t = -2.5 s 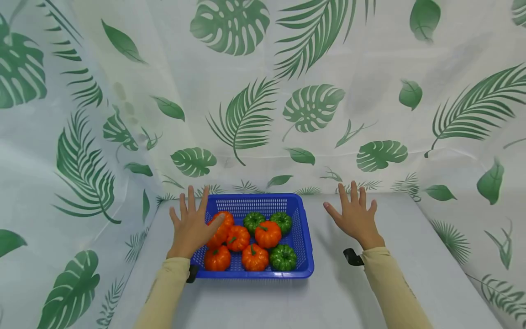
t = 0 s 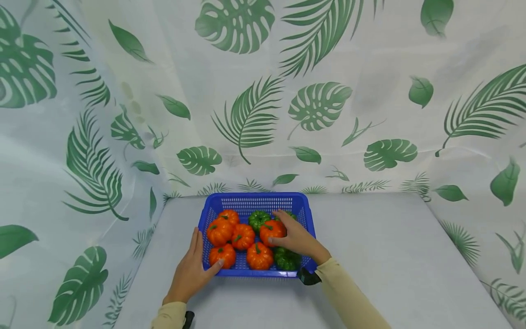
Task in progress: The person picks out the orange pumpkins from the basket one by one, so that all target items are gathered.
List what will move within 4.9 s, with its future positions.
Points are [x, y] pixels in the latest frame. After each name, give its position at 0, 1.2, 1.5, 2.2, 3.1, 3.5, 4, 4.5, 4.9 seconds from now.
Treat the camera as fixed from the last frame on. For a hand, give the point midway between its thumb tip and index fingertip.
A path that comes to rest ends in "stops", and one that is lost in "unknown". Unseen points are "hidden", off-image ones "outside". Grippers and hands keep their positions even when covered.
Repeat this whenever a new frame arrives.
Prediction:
orange pumpkin: [272, 232] [276, 226] [282, 223] [304, 211] [328, 205] [330, 209] [326, 214] stops
right hand: [279, 225] [282, 225] [290, 221] [313, 210] [337, 204] [339, 207] [336, 212] stops

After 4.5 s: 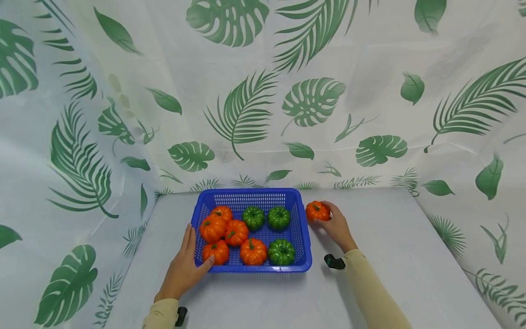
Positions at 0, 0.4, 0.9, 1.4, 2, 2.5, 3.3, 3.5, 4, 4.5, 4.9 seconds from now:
right hand: [328, 210] [327, 211] [330, 198] [322, 190] [297, 186] [273, 192] [232, 211] [226, 216] [221, 224] [220, 224] [227, 220]

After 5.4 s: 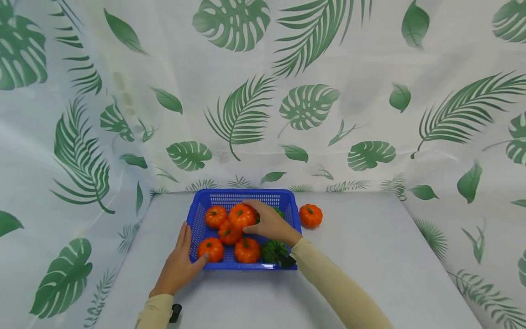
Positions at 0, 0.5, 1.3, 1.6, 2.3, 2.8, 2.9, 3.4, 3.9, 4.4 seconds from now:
orange pumpkin: [242, 218] [273, 220] [316, 220] [321, 224] [317, 235] [316, 240] stops
right hand: [250, 216] [282, 218] [325, 219] [331, 223] [328, 235] [326, 239] [325, 239] [326, 236] [330, 221] [316, 210]

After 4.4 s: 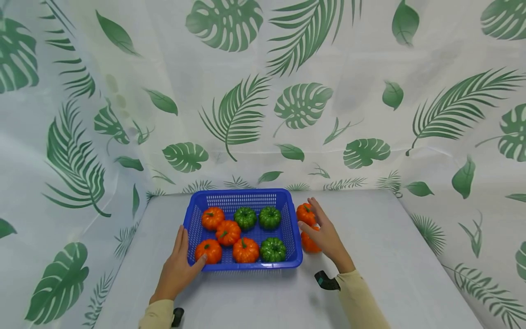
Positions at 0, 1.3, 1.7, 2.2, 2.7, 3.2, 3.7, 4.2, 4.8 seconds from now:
orange pumpkin: [228, 233] [228, 233] [228, 233] [228, 233] [227, 233] [226, 234] [226, 235] [225, 233] [228, 222]
right hand: [313, 209] [249, 217] [241, 222] [234, 228] [232, 232] [231, 235] [230, 235] [229, 233] [233, 222]

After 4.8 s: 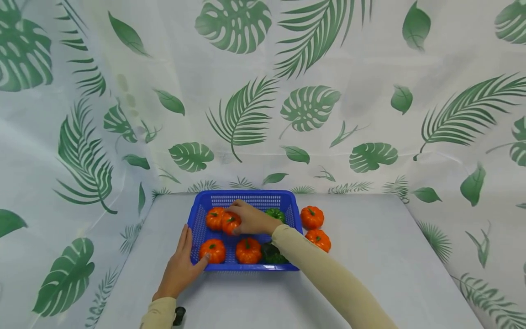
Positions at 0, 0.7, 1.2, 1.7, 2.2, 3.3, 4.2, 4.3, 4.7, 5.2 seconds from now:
orange pumpkin: [232, 223] [248, 214] [264, 209] [279, 206] [297, 203] [336, 203] [339, 211] stops
right hand: [236, 223] [253, 211] [269, 205] [283, 202] [302, 199] [343, 200] [346, 206] [346, 207] [347, 209] [344, 210]

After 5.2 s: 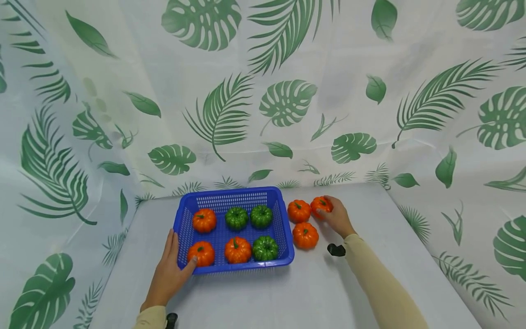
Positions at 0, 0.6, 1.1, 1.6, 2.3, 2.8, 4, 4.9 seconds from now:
right hand: [329, 202] [329, 205] [329, 198] [324, 188] [300, 189] [279, 200] [245, 234] [242, 249]

